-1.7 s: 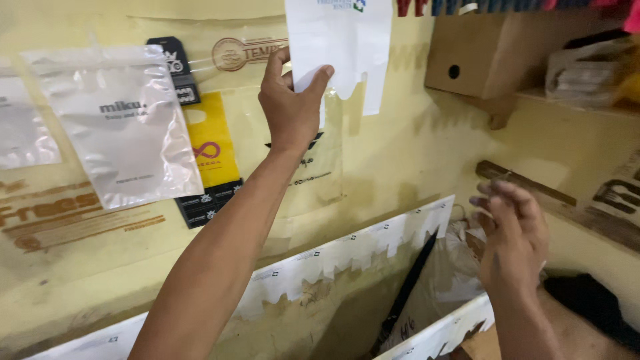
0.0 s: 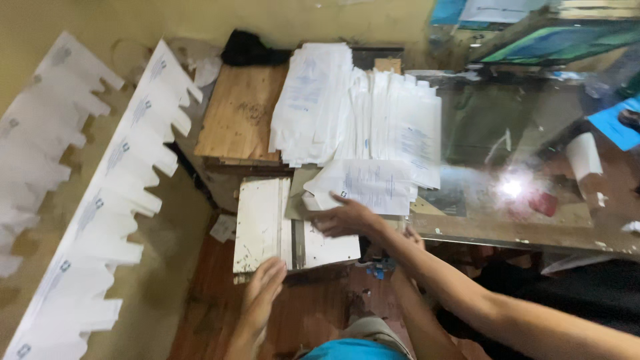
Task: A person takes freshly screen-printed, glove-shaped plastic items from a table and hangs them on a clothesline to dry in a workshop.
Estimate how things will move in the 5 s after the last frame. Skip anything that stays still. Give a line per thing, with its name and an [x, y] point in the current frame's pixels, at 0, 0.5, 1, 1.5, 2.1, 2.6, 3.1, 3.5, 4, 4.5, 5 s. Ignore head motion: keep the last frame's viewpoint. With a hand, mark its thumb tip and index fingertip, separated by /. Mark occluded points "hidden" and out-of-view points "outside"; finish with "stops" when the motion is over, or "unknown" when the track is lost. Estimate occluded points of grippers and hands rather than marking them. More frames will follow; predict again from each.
white printed plastic bag: [362, 186] [355, 198] [339, 212] [222, 244] outside hidden hidden hidden hidden hidden hidden
left hand: [282, 278]/[280, 264] [316, 292]/[310, 277] [297, 260]/[259, 209] [130, 290]/[169, 276] unknown
right hand: [406, 232]/[410, 225] [396, 212]/[402, 214] [333, 221]/[322, 220] [218, 224]/[204, 176] outside unknown

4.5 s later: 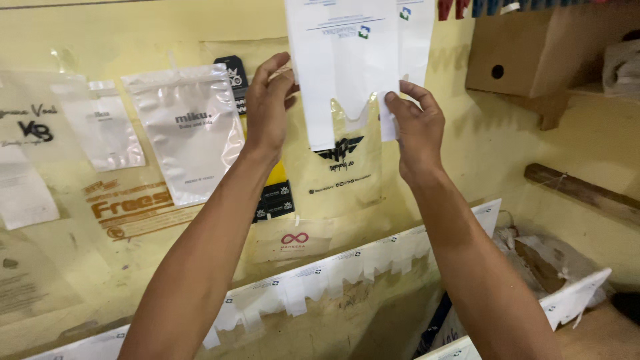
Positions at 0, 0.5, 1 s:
left hand: [292, 82]/[290, 64] [306, 81]/[306, 73] [305, 105]/[309, 100]

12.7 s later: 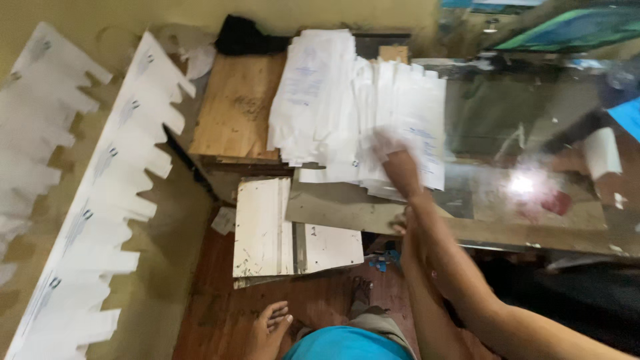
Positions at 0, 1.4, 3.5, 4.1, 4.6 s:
white printed plastic bag: [350, 160] outside hidden hidden hidden
left hand: [291, 319]/[287, 307] outside unknown
right hand: [377, 163]/[371, 154] [173, 336]/[172, 328] unknown

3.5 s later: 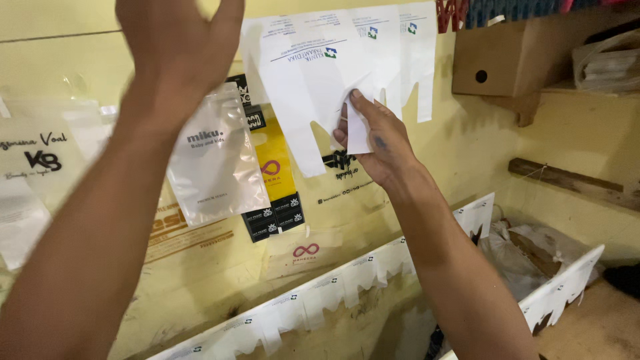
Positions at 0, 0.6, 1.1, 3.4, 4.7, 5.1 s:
white printed plastic bag: [305, 85] [310, 83] [308, 83] hidden [309, 49] [309, 49]
white printed plastic bag: hidden hidden hidden outside outside [291, 194]
left hand: outside [276, 101]/[283, 103] [281, 109]/[289, 111] unknown
right hand: [356, 101]/[345, 107] [356, 103]/[349, 110] [356, 115]/[349, 124] outside outside outside/[350, 320]

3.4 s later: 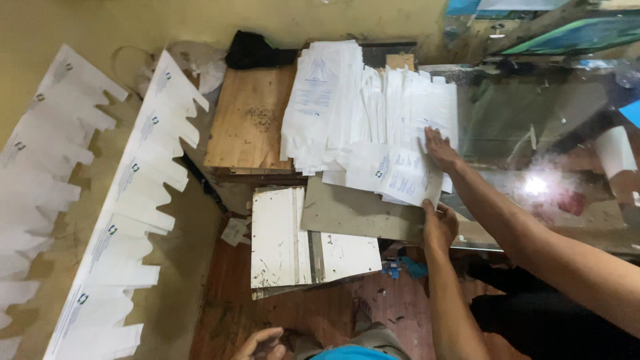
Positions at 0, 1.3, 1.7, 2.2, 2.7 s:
white printed plastic bag: [388, 172] [44, 347] hidden hidden hidden
right hand: [430, 206]/[432, 211] outside/[184, 346] outside unknown

